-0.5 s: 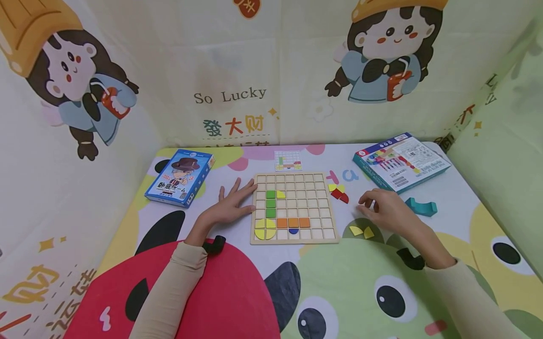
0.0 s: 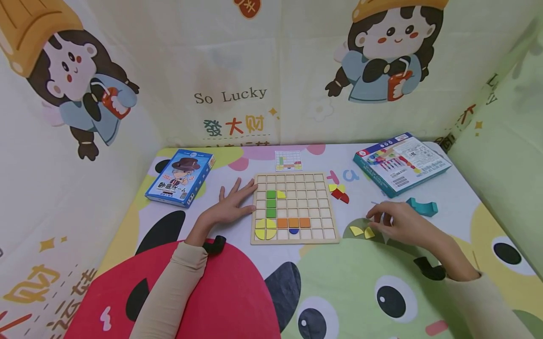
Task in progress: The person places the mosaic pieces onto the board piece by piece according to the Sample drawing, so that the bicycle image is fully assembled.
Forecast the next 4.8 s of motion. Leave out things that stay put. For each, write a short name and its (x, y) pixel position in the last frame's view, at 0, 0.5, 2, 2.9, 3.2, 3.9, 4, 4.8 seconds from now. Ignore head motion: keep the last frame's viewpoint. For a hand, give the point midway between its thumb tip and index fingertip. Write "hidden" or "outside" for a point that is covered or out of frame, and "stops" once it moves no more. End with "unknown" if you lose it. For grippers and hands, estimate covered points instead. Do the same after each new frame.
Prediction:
yellow quarter-circle tile: (369, 233) (369, 233) (365, 228) (331, 224) (323, 224) (316, 223) stops
right hand: (371, 226) (372, 237) (369, 233) (334, 229) (325, 228) stops

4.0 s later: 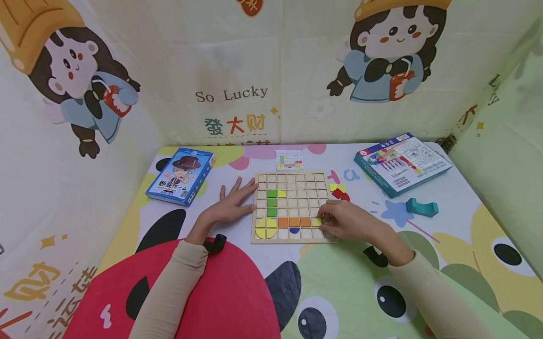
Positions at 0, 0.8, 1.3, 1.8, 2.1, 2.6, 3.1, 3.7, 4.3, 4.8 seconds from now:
yellow quarter-circle tile: (357, 230) (357, 230) (357, 230) (357, 230) (355, 230) (356, 230) (356, 230) (355, 229) (349, 225) (337, 223)
right hand: (320, 227) (322, 227) (339, 225) (355, 229) (356, 234) (355, 236) (355, 236) (354, 236) (347, 231) (335, 230)

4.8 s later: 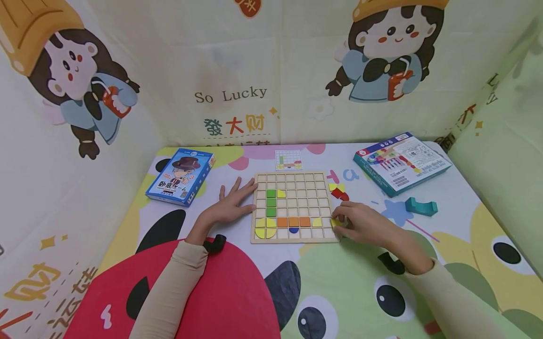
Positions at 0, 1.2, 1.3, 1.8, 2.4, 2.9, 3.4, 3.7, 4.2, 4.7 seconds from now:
right hand: (334, 230) (326, 228) (326, 228) (327, 228) (336, 208) (337, 190) (331, 188) (331, 187) stops

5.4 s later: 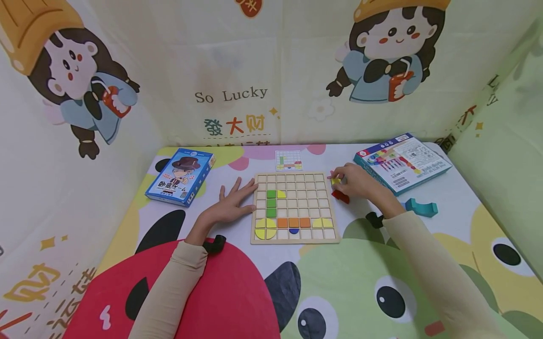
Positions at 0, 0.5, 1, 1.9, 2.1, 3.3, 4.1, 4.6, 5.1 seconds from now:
yellow quarter-circle tile: (336, 182) (337, 188) (335, 207) (329, 233) stops
right hand: (333, 184) (335, 193) (333, 213) (327, 239) (327, 239) (326, 239) (335, 221) (343, 200) (344, 188)

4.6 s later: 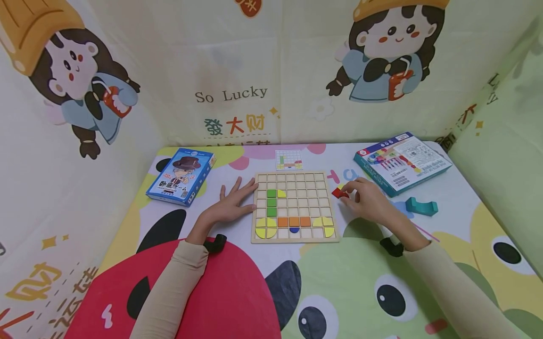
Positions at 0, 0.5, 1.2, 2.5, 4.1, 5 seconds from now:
right hand: (343, 199) (344, 188) (342, 187) (346, 191) (351, 192) (353, 193)

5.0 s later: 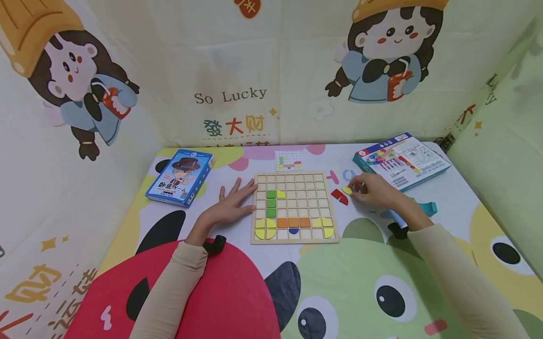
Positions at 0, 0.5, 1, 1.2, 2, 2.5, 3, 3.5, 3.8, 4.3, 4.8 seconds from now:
yellow quarter-circle tile: (347, 190) (349, 199) (339, 218) (334, 224) (319, 232) stops
right hand: (352, 193) (355, 202) (344, 224) (339, 231) (323, 239) (322, 239) (322, 239) (322, 239) (322, 239) (323, 238) (333, 214)

